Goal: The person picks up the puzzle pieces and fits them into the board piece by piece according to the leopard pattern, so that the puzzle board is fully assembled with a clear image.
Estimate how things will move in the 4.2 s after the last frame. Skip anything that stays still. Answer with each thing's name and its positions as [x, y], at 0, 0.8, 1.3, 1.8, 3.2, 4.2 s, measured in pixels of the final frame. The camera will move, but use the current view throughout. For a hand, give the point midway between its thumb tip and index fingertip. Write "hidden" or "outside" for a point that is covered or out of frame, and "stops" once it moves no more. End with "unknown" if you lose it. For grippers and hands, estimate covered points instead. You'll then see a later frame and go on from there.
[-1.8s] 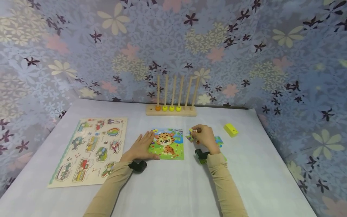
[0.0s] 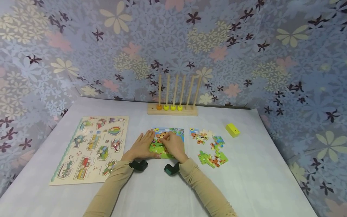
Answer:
sky corner puzzle piece with yellow spot: [195, 133] [195, 133] [195, 133] [195, 133] [176, 127] [159, 131]
right hand: [166, 139] [174, 131] [199, 126] [199, 131] [180, 125] [164, 129]

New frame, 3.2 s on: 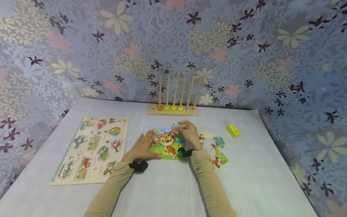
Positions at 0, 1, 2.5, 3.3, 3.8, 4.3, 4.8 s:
sky corner puzzle piece with yellow spot: [176, 127] [159, 132] stops
right hand: [181, 125] [165, 129] [163, 136] [190, 125] [206, 133] [203, 138] [199, 133]

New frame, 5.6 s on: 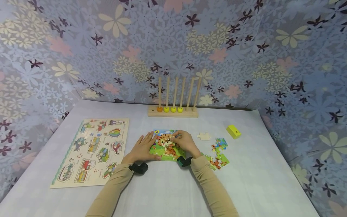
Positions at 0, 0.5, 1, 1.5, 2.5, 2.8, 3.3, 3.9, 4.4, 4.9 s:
leopard forehead puzzle piece: [204, 136] [204, 136] [204, 136] [204, 136] [202, 135] [203, 135] [202, 136] [186, 129] [170, 135] [168, 134]
right hand: [175, 138] [174, 140] [172, 139] [174, 136] [209, 137] [210, 136] [210, 135] [195, 128] [179, 132] [176, 132]

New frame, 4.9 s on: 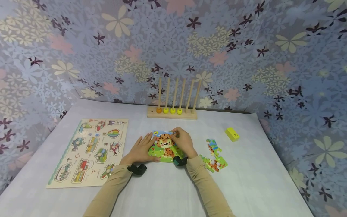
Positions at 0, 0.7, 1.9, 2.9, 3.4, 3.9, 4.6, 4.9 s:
blue corner puzzle piece with foliage: [211, 143] [211, 143] [211, 141] [192, 136] [189, 133] [179, 137] stops
right hand: [175, 133] [177, 133] [211, 140] [196, 133] [196, 134] [184, 135] stops

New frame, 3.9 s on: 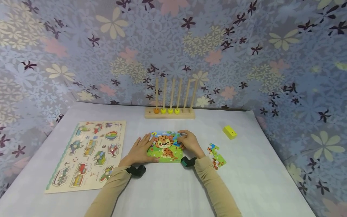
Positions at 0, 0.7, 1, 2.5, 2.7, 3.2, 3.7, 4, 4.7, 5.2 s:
blue and green edge puzzle piece: [214, 148] [214, 148] [214, 148] [213, 147] [212, 149] [191, 141] [178, 146] stops
right hand: [182, 134] [179, 134] [180, 134] [214, 147] [217, 142] [199, 137] [184, 140] [182, 141] stops

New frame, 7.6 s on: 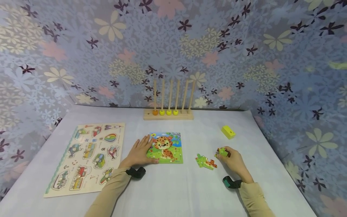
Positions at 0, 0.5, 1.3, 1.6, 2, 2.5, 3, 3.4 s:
green grass corner puzzle piece: [222, 152] [186, 144] [177, 151] [176, 154] stops
right hand: [222, 153] [188, 142] [179, 148] [179, 150] [179, 150] [179, 150] [182, 147] [210, 148]

